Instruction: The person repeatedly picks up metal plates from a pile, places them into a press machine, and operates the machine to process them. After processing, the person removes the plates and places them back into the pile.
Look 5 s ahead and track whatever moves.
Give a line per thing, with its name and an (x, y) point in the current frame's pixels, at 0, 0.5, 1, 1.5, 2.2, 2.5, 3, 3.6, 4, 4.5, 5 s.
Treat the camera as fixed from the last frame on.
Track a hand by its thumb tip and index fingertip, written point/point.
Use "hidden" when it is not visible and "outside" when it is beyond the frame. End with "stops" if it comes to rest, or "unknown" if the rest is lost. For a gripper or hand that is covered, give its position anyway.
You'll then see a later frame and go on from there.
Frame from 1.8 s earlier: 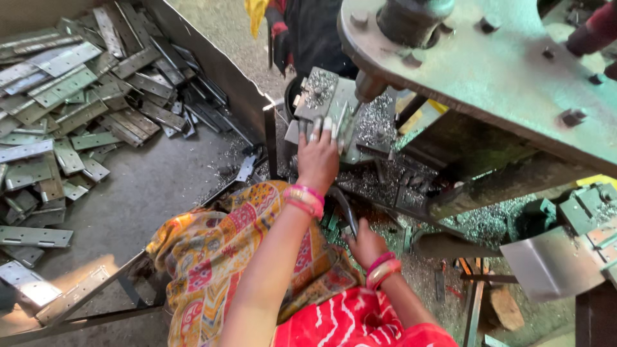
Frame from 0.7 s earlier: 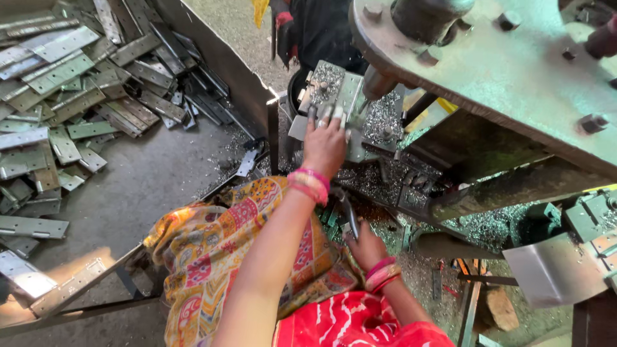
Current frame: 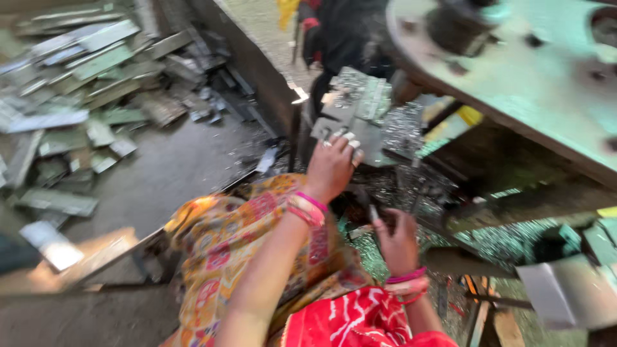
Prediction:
bent metal lever handle: (369, 204) (362, 202) (382, 211) (374, 207) (361, 200) (358, 199) (355, 201) (349, 203) (351, 204) (348, 203) (344, 217)
steel hinge plate: hidden hidden hidden hidden (168, 167) (164, 166) (162, 169) (350, 141) (353, 131) stops
steel hinge plate: hidden hidden hidden (163, 105) (180, 156) (185, 162) stops
steel hinge plate: hidden hidden hidden (152, 109) (142, 166) stops
left hand: (361, 154)/(356, 146) (217, 161)/(200, 149) (179, 112)/(151, 109) (183, 115)/(158, 111) (178, 175)/(162, 169) (187, 181)/(166, 167) (149, 188)/(144, 179) (355, 169)/(334, 135) (351, 153)/(344, 143) (345, 149)/(341, 142) (351, 156)/(345, 144)
right hand: (377, 222)/(388, 213) (378, 227)/(384, 219) (398, 237)/(403, 233) unknown

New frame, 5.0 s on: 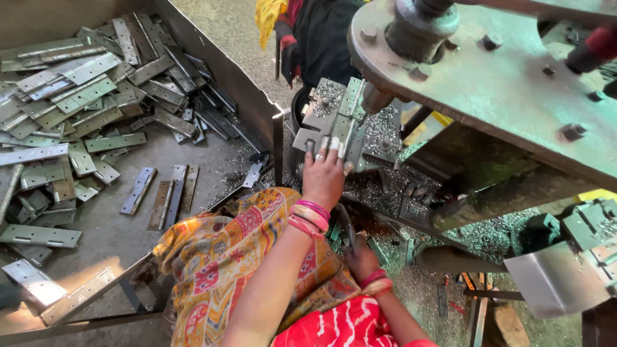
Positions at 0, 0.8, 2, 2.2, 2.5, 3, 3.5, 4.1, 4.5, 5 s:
bent metal lever handle: (345, 220) (348, 211) (348, 206) (353, 206) (352, 207) (353, 204) (338, 214) (341, 217) (351, 209) (350, 206)
steel hinge plate: (346, 136) (351, 112) (342, 131) (343, 156) (356, 130) (326, 126) (339, 129) (346, 122) (353, 109) (351, 103)
left hand: (345, 160)/(338, 149) (346, 142)/(343, 138) (343, 163)/(339, 159) (342, 181)/(340, 169) (353, 142)/(347, 132) (329, 143)/(312, 131) (338, 151)/(332, 140) (342, 146)/(336, 142) (346, 144)/(344, 142) (344, 139)/(342, 138)
right hand: (345, 239)/(356, 235) (348, 241)/(361, 237) (356, 224)/(372, 211) (359, 220)/(377, 207) (360, 223)/(372, 210) (356, 226)/(366, 213) (336, 240)/(347, 233) (338, 241)/(349, 236) (351, 236)/(362, 234) (351, 237)/(364, 233)

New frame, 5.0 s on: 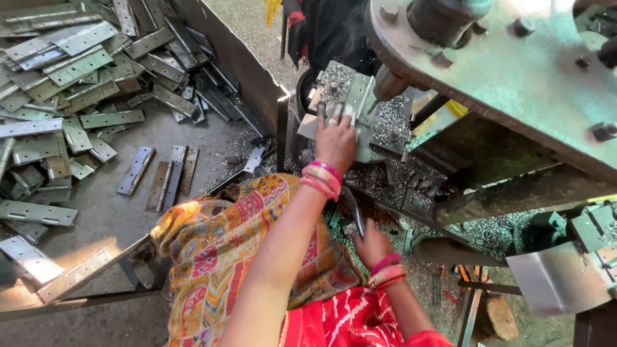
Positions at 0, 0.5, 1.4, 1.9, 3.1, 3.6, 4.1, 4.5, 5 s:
bent metal lever handle: (352, 204) (349, 206) (357, 201) (355, 204) (352, 203) (355, 198) (347, 209) (344, 218) (343, 219)
steel hinge plate: (162, 186) (162, 186) (164, 174) (352, 141) (348, 96) (353, 113) (350, 119) (356, 117) (355, 108)
left hand: (352, 136)/(349, 135) (335, 150)/(333, 141) (166, 175)/(165, 176) (352, 161)/(341, 140) (340, 101)/(340, 82) (352, 143)/(343, 139) (351, 142)/(342, 139) (349, 141)/(343, 134) (351, 135)/(347, 131)
right hand: (352, 236)/(365, 233) (343, 237)/(353, 231) (356, 229)/(370, 225) (349, 229)/(365, 226) (348, 234)/(365, 231) (349, 228)/(369, 226) (344, 235)/(358, 233) (337, 238)/(348, 235) (338, 239)/(350, 234)

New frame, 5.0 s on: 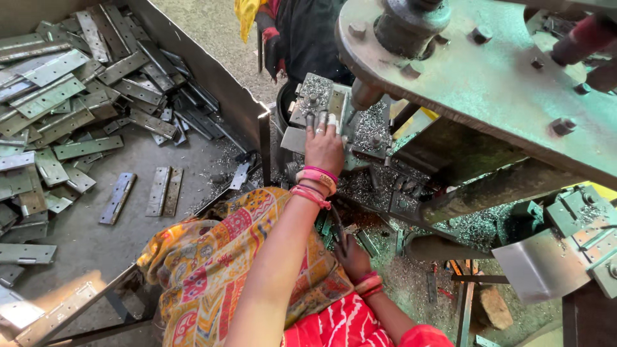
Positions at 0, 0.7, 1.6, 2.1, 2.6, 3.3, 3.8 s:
bent metal lever handle: (337, 222) (335, 219) (344, 204) (349, 210) (345, 203) (337, 215) (339, 216)
steel hinge plate: (340, 112) (342, 106) (335, 124) (345, 146) (325, 132) (339, 131) (342, 120)
left hand: (338, 138)/(334, 134) (337, 144)/(334, 138) (334, 163)/(330, 159) (347, 155)/(341, 152) (330, 154)/(314, 140) (339, 152)/(329, 142) (336, 154)/(328, 145)
right hand: (335, 243)/(346, 237) (332, 241)/(343, 233) (355, 217)/(369, 206) (365, 218)/(380, 205) (358, 219)/(369, 207) (337, 244)/(349, 232) (335, 241)/(346, 234)

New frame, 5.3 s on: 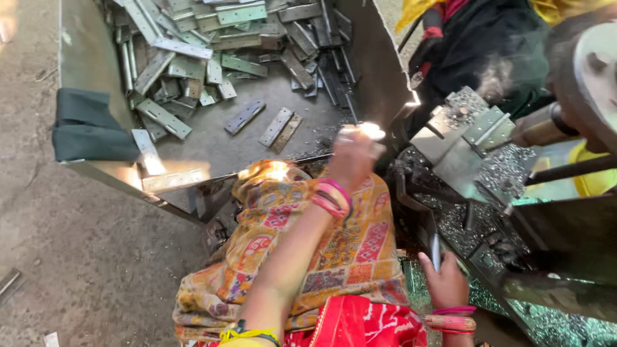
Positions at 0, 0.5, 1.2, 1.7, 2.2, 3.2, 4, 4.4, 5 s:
bent metal lever handle: (432, 231) (436, 232) (423, 226) (422, 226) (397, 237) (414, 227) (399, 233) (421, 226) (418, 225)
steel hinge plate: (280, 130) (285, 126) (301, 119) (450, 163) (455, 156) (474, 133) (479, 128) (451, 163) (434, 146)
left hand: (377, 150)/(368, 138) (276, 130)/(275, 128) (298, 131)/(286, 116) (449, 188)/(441, 170) (444, 174)/(443, 165) (458, 158)/(455, 153) (455, 150)/(453, 149) (439, 193)/(438, 182) (457, 171)/(461, 161)
right hand: (420, 257)/(435, 259) (425, 259)/(443, 259) (412, 249)/(429, 246) (410, 245)/(428, 250) (384, 250)/(398, 253) (398, 252)/(413, 256) (384, 253)/(395, 252) (406, 245)/(424, 249) (405, 247)/(419, 247)

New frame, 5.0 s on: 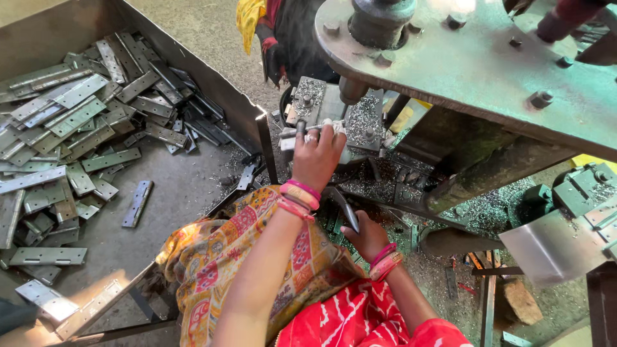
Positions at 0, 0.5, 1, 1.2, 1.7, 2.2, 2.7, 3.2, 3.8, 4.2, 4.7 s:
bent metal lever handle: (343, 204) (346, 203) (340, 218) (345, 204) (346, 206) (342, 214) (340, 215) (341, 218) (353, 203) (360, 203) (347, 206)
steel hinge plate: (310, 135) (334, 135) (333, 134) (333, 118) (335, 115) (333, 114) (335, 107) (336, 101) (330, 106) stops
steel hinge plate: (138, 203) (138, 203) (138, 203) (138, 203) (138, 203) (138, 203) (138, 203) (138, 203) (130, 203) (142, 199) (192, 186)
left hand: (335, 147)/(333, 137) (335, 159)/(326, 144) (330, 157)/(325, 150) (330, 144)/(326, 140) (329, 148)/(328, 144) (329, 145)/(328, 143) (331, 146)/(328, 143) (334, 137)/(332, 138) (131, 209)/(121, 198) (128, 212)/(123, 204) (176, 197)/(176, 192)
right hand: (342, 230)/(355, 222) (344, 232)/(362, 224) (341, 241)/(352, 235) (346, 233)/(359, 229) (345, 236)/(359, 232) (341, 237)/(356, 231) (336, 239)/(348, 232) (337, 243)/(348, 236) (356, 236)/(372, 226) (364, 236)/(377, 231) (350, 233)/(362, 223)

